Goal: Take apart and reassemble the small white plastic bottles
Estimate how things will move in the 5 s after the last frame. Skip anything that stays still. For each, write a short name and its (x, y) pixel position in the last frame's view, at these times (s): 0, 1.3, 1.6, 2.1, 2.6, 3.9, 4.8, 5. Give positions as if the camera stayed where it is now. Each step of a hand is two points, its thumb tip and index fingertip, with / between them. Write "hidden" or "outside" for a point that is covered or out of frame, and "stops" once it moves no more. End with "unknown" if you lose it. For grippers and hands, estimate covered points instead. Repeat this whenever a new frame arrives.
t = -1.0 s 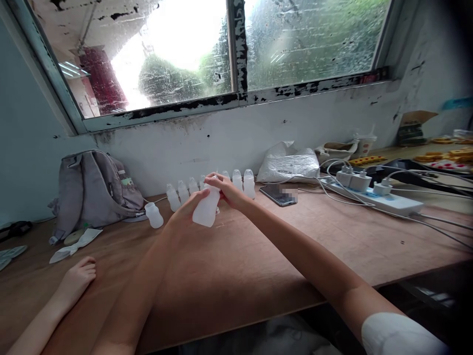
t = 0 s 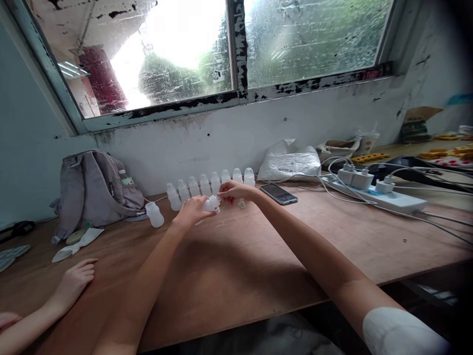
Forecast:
white plastic bottle body: (205, 211) (206, 223) (204, 227) (204, 228) (205, 228) (167, 208) stops
white screw ring: (213, 202) (214, 206) (213, 209) (212, 208) (214, 210) (224, 206) (228, 217) (228, 218)
clear bottle nipple: (219, 198) (217, 199) (216, 202) (215, 201) (218, 202) (224, 200) (227, 212) (227, 212)
left hand: (217, 213)/(210, 205) (216, 216)/(215, 213) (211, 214)/(217, 216) (210, 214)/(217, 215) (211, 217)/(218, 218) (171, 201)/(161, 198) (179, 192)/(168, 180) (205, 202)/(205, 193)
right hand: (215, 198)/(222, 198) (215, 200)/(223, 201) (217, 202)/(220, 202) (216, 197)/(218, 200) (216, 202)/(221, 203) (223, 201)/(225, 199) (228, 220)/(224, 213) (228, 218)/(225, 215)

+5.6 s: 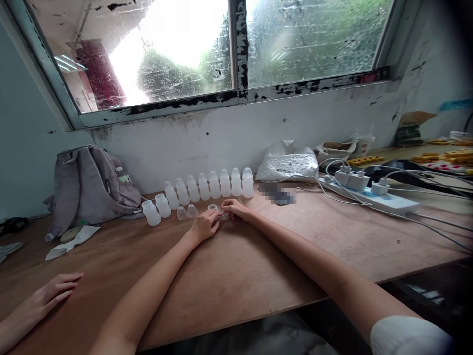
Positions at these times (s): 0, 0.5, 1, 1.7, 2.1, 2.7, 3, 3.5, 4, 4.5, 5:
white plastic bottle body: (171, 198) (171, 198) (171, 198) (171, 198) (171, 198) (171, 198) (174, 198) (215, 220) (213, 226) stops
clear bottle nipple: (225, 210) (236, 198) (250, 198) (249, 201) hidden hidden hidden (248, 202) stops
clear dome cap: (168, 185) (168, 185) (168, 185) (168, 185) (168, 185) (168, 185) (168, 185) (194, 225) (196, 232) (203, 239) (202, 236)
white screw ring: (169, 190) (169, 190) (169, 190) (169, 190) (169, 190) (170, 189) (170, 189) (201, 223) (201, 230) (207, 235) (208, 232)
left hand: (220, 222)/(224, 216) (221, 221)/(221, 210) (222, 219)/(218, 206) (219, 218)/(216, 207) (223, 219)/(221, 207) (174, 190)/(171, 181) (172, 184)/(168, 179) (198, 223)/(195, 218) (205, 238)/(204, 222) (208, 240)/(204, 230) (212, 239)/(203, 231)
right hand: (223, 209)/(223, 210) (236, 198)/(237, 197) (250, 199)/(249, 196) (248, 199)/(246, 191) (242, 203)/(237, 200) (243, 203)/(237, 200) (243, 202)/(237, 200) (218, 228)/(214, 212) (219, 230)/(213, 217) (224, 227)/(215, 217) (223, 226)/(216, 216)

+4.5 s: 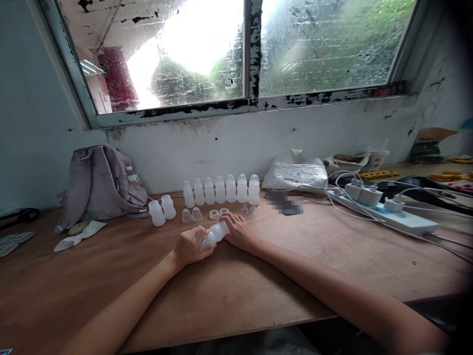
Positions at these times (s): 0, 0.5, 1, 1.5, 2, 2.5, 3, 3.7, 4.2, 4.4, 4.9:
white plastic bottle body: (219, 232) (220, 230) (222, 227) (232, 213) (231, 215) (231, 214) (229, 214) (219, 226) (219, 245) (219, 248) (204, 236)
clear dome cap: (207, 243) (207, 240) (204, 233) (177, 219) stops
white screw ring: (211, 239) (212, 236) (211, 230) (221, 210) (221, 211) (219, 212) (218, 212) (212, 212) (225, 226) (228, 229) (216, 216)
clear bottle nipple: hidden hidden hidden (214, 209) (214, 210) (213, 211) (212, 211) (208, 205) (230, 216) (233, 221) (220, 209)
left hand: (212, 245)/(209, 234) (216, 243)/(207, 235) (215, 235)/(207, 232) (185, 222)/(176, 211) (176, 224)/(172, 213) (174, 223)/(174, 214) (197, 222)/(194, 208) (211, 225)/(218, 219) (224, 235)/(226, 233) (222, 237)/(229, 242) (203, 221)/(219, 233)
right hand: (228, 232)/(220, 222) (227, 231)/(221, 220) (231, 230)/(224, 218) (234, 221)/(235, 210) (234, 222)/(234, 211) (234, 222)/(233, 211) (233, 222)/(233, 211) (221, 228)/(222, 229) (223, 218)/(226, 226) (223, 221)/(229, 230) (233, 210)/(233, 214)

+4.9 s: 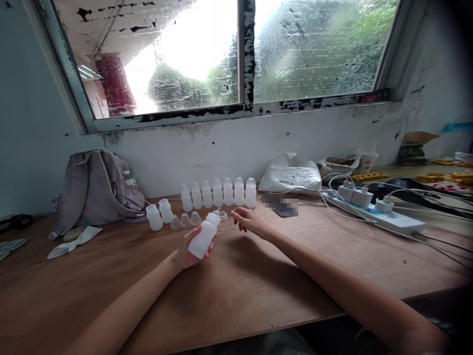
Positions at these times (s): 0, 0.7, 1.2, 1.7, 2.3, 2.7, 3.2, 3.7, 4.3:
white plastic bottle body: (202, 239) (209, 246) (200, 226) (188, 208) (176, 204) stops
white screw ring: (214, 219) (225, 221) (229, 218) (229, 221) (227, 226) (227, 228) (228, 233) stops
clear bottle nipple: (218, 212) (229, 215) (234, 214) (233, 216) (231, 220) (230, 223) (229, 226) (228, 228) (229, 222)
left hand: (201, 224)/(217, 236) (210, 232)/(221, 243) (204, 230)/(193, 207) (185, 197)/(186, 198) (177, 197)/(176, 199) (178, 199)/(176, 200) (192, 205)/(194, 202) (228, 235)/(229, 228) (230, 240)/(226, 219)
right hand: (231, 212)/(231, 217) (231, 213)/(230, 216) (235, 211)/(236, 214) (233, 213)/(235, 216) (230, 217)/(233, 220) (230, 219)/(232, 222) (227, 230)/(228, 227) (227, 230)/(230, 230) (228, 222)/(230, 223)

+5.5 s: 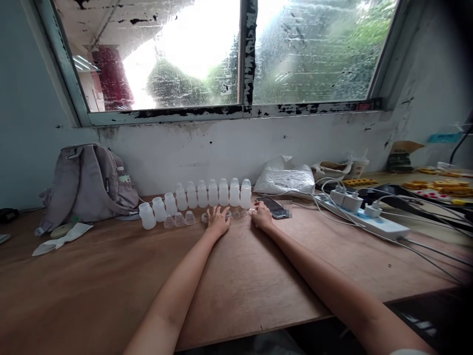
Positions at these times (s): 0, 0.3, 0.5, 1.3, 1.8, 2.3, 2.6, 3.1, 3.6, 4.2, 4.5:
white plastic bottle body: (181, 199) (181, 199) (181, 199) (181, 199) (185, 195) (223, 211) (231, 213) (219, 224) (222, 220) (221, 224) (213, 233)
clear dome cap: (180, 186) (180, 186) (180, 186) (179, 182) (178, 180) (217, 185) (231, 192) (186, 174) (164, 226) stops
white screw ring with clear nipple: (180, 190) (180, 190) (180, 190) (180, 187) (180, 185) (218, 193) (230, 199) (214, 215) (218, 213) (216, 217) (201, 231)
left hand: (230, 218)/(229, 208) (229, 218)/(227, 211) (229, 218)/(226, 210) (184, 188)/(177, 180) (183, 179)/(176, 170) (226, 186)/(220, 180) (247, 193)/(241, 192) (195, 167)/(191, 166) (167, 219)/(165, 218) (170, 225)/(165, 219) (180, 234)/(183, 221)
right hand: (254, 211)/(255, 205) (254, 212)/(253, 206) (254, 213)/(253, 207) (245, 211)/(243, 202) (237, 211)/(235, 201) (213, 234)/(218, 202) (217, 228)/(216, 217) (215, 237)/(218, 224) (217, 230)/(221, 219) (215, 233)/(219, 220) (215, 241)/(213, 226)

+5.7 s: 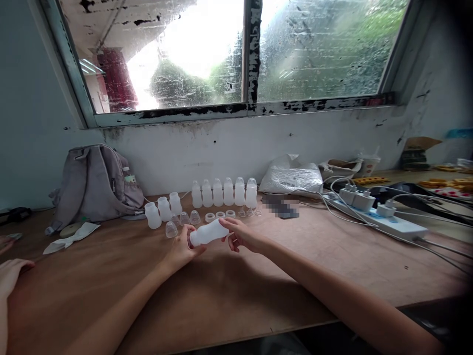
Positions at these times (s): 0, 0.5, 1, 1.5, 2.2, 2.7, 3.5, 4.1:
white plastic bottle body: (212, 232) (217, 228) (215, 227) (216, 224) (222, 214) (222, 219) (198, 194) (187, 199)
white screw ring with clear nipple: (195, 239) (200, 232) (198, 231) (194, 230) (215, 246) stops
left hand: (203, 248)/(196, 233) (193, 237)/(192, 235) (190, 234)/(190, 237) (188, 226)/(184, 242) (201, 242)/(202, 236) (211, 223)/(207, 209) (200, 194)/(196, 182) (189, 198)/(188, 192)
right hand: (223, 219)/(218, 226) (227, 215)/(222, 226) (225, 216)/(220, 226) (230, 228)/(225, 214) (234, 211)/(223, 219) (229, 217)/(221, 232) (233, 216)/(228, 225) (229, 218)/(225, 229)

